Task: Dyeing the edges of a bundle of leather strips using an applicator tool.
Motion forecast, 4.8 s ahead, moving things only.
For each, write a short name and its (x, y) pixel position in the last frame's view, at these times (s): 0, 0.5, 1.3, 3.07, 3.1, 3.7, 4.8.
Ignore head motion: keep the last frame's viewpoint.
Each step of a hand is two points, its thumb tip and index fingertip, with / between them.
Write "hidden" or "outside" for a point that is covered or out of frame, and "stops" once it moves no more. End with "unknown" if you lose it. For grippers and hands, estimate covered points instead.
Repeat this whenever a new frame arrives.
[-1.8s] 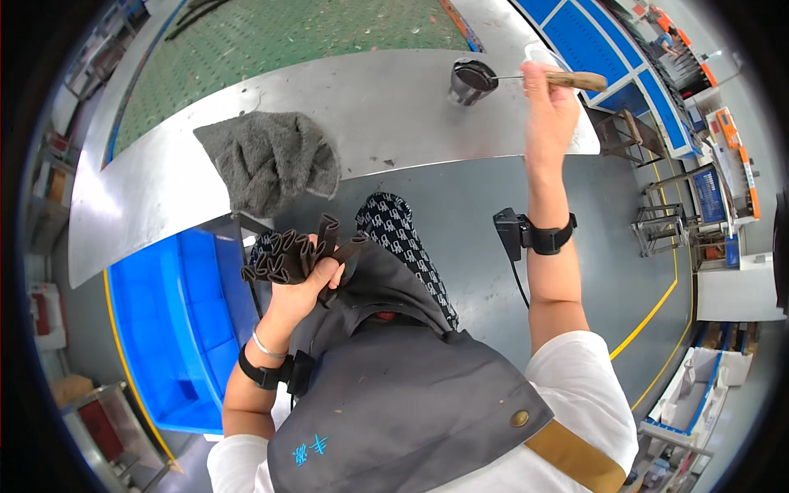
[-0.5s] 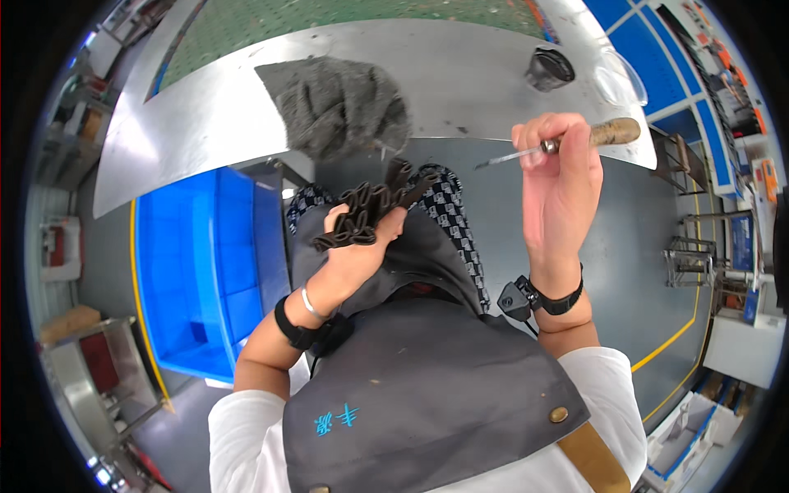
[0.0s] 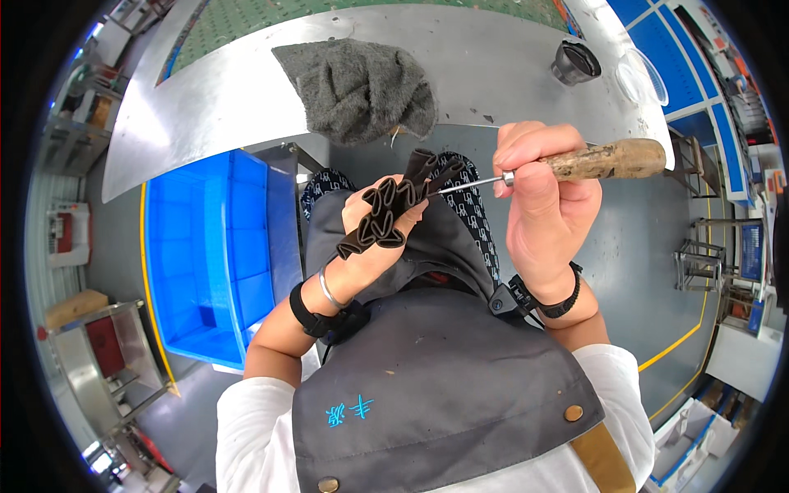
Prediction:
bundle of dark brown leather strips: (394, 202) (396, 204) (401, 203) (407, 199) (407, 199) (411, 201) (413, 202)
wooden-handled metal dye applicator: (561, 168) (556, 174) (564, 184) (571, 194) (572, 193) (571, 192) (599, 193)
left hand: (424, 202)/(418, 193) (425, 203)/(418, 198) (426, 204)/(418, 198) (428, 203)/(421, 195) (428, 202)/(421, 195) (434, 202)/(427, 193) (448, 249)/(440, 226)
right hand: (512, 175)/(515, 158) (498, 186)/(501, 169) (474, 195)/(488, 174) (488, 194)/(503, 185) (492, 193)/(508, 183) (471, 186)/(491, 187) (605, 199)/(576, 177)

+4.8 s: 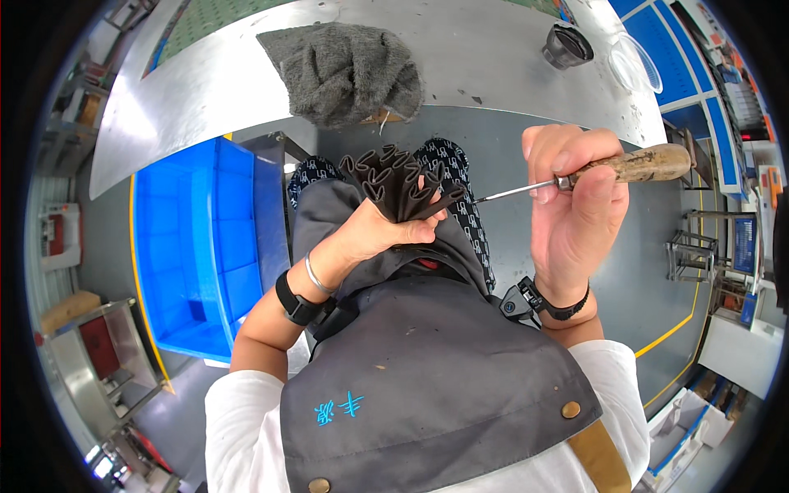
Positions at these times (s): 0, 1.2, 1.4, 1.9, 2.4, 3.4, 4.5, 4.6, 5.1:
bundle of dark brown leather strips: (398, 187) (371, 179) (379, 186) (391, 217) (399, 227) (401, 228) (386, 209) stops
wooden-handled metal dye applicator: (592, 174) (503, 172) (512, 176) (607, 213) (581, 232) (583, 241) (612, 49) (608, 48) (645, 75)
left hand: (435, 236)/(427, 212) (418, 202)/(427, 183) (420, 200)/(423, 192) (425, 212)/(420, 184) (423, 215)/(425, 182) (424, 223)/(424, 190) (422, 205)/(415, 184) stops
right hand: (599, 180)/(567, 157) (420, 190)/(465, 142) (427, 193)/(480, 142) (626, 218)/(569, 192) (531, 224)/(519, 216) (526, 222)/(519, 222) (586, 34)/(589, 45) (581, 33)/(586, 47) (631, 54)/(617, 56)

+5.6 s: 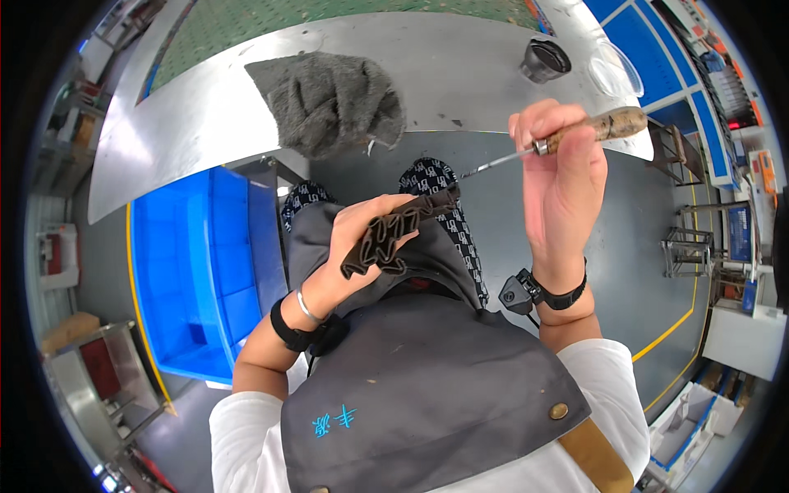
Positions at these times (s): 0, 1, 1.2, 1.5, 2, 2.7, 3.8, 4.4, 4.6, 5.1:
bundle of dark brown leather strips: (392, 230) (374, 234) (375, 233) (376, 232) (380, 234) (394, 240) (398, 245) stops
wooden-handled metal dye applicator: (563, 139) (620, 84) (617, 84) (621, 87) (635, 104) (537, 196) (554, 186) (548, 187) (539, 186) (543, 193)
left hand: (413, 230)/(411, 200) (404, 232)/(403, 205) (405, 230)/(403, 206) (407, 228)/(402, 206) (408, 232)/(408, 204) (415, 239)/(414, 205) (416, 245)/(419, 210) (420, 247)/(422, 213) stops
right hand: (584, 128)/(544, 126) (606, 64)/(598, 74) (603, 65)/(596, 76) (606, 67)/(600, 75) (641, 91)/(617, 84) (486, 235)/(492, 192) (494, 207)/(503, 189) (488, 204)/(496, 197) (479, 205)/(487, 198) (471, 220)/(485, 204)

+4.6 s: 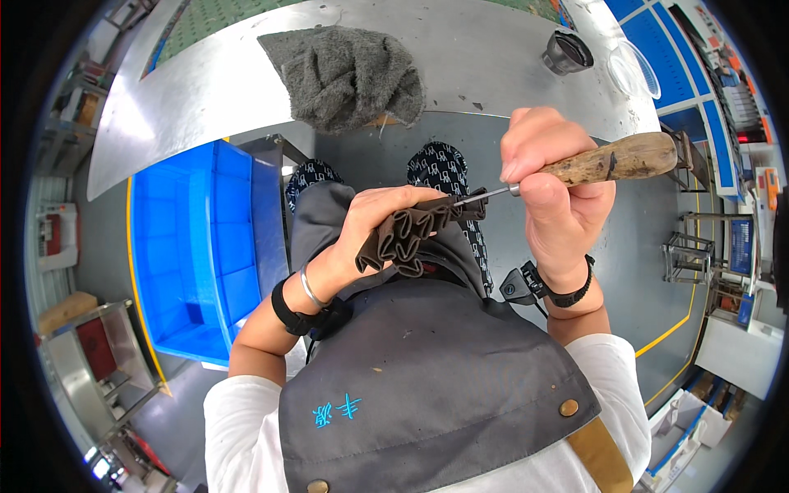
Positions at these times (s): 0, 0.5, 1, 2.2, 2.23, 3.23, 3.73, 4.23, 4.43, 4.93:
wooden-handled metal dye applicator: (570, 173) (575, 179) (595, 186) (652, 101) (655, 93) (630, 94) (575, 174) (563, 182) (571, 186) (571, 186)
right hand: (508, 186)/(516, 180) (501, 201)/(515, 186) (532, 209)/(532, 182) (638, 85)/(625, 77) (642, 75)/(629, 69) (632, 80)/(612, 76) (588, 194)/(540, 160) (505, 203)/(519, 174) (509, 205)/(525, 174) (494, 202)/(515, 178)

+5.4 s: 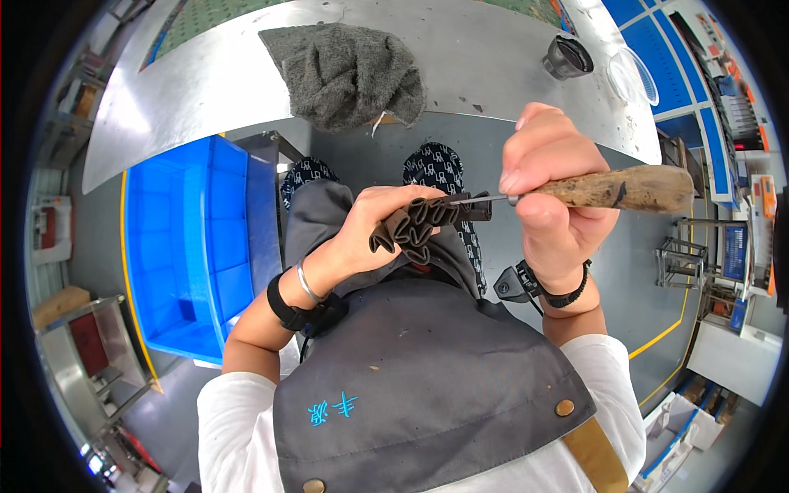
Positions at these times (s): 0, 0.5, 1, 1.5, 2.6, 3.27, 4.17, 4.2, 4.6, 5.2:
bundle of dark brown leather strips: (424, 218) (424, 217) (425, 220) (427, 221) (431, 225) (432, 221) (399, 214) (399, 215) (403, 212) (430, 212)
wooden-handled metal dye applicator: (574, 192) (576, 137) (536, 116) (579, 164) (575, 184) (591, 175) (604, 58) (604, 58) (636, 89) (574, 169)
left hand: (438, 228)/(441, 197) (433, 240)/(430, 222) (435, 248)/(426, 234) (438, 252)/(443, 229) (439, 250)/(443, 231) (439, 246)/(443, 229) (430, 235)/(427, 214) (430, 234)/(427, 213) (426, 229)/(432, 207) (439, 233)/(443, 209)
right hand: (497, 206)/(517, 186) (536, 150)/(535, 143) (505, 126)/(492, 131) (517, 186)/(519, 165) (504, 202)/(521, 186) (543, 192)/(550, 174) (581, 47)/(585, 55) (581, 47)/(585, 56) (633, 74)/(619, 71) (522, 189)/(540, 160)

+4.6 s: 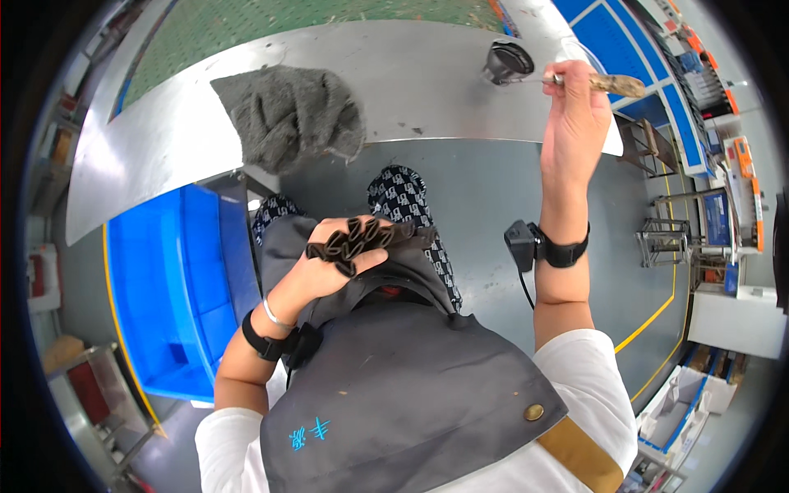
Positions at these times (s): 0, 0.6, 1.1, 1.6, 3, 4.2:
bundle of dark brown leather strips: (361, 242) (386, 238) (389, 240) (390, 240) (395, 244) (400, 247)
wooden-handled metal dye applicator: (579, 81) (498, 185) (487, 183) (497, 178) (496, 192) (499, 207)
left hand: (385, 256)/(389, 233) (397, 258)/(399, 233) (399, 260)/(401, 234) (399, 260)/(404, 230) (403, 263)/(406, 240) (403, 267)/(406, 248)
right hand: (574, 66)/(560, 66) (449, 214)/(464, 182) (417, 224)/(434, 189) (428, 214)/(446, 186) (421, 230)/(441, 197) (420, 249)/(440, 207)

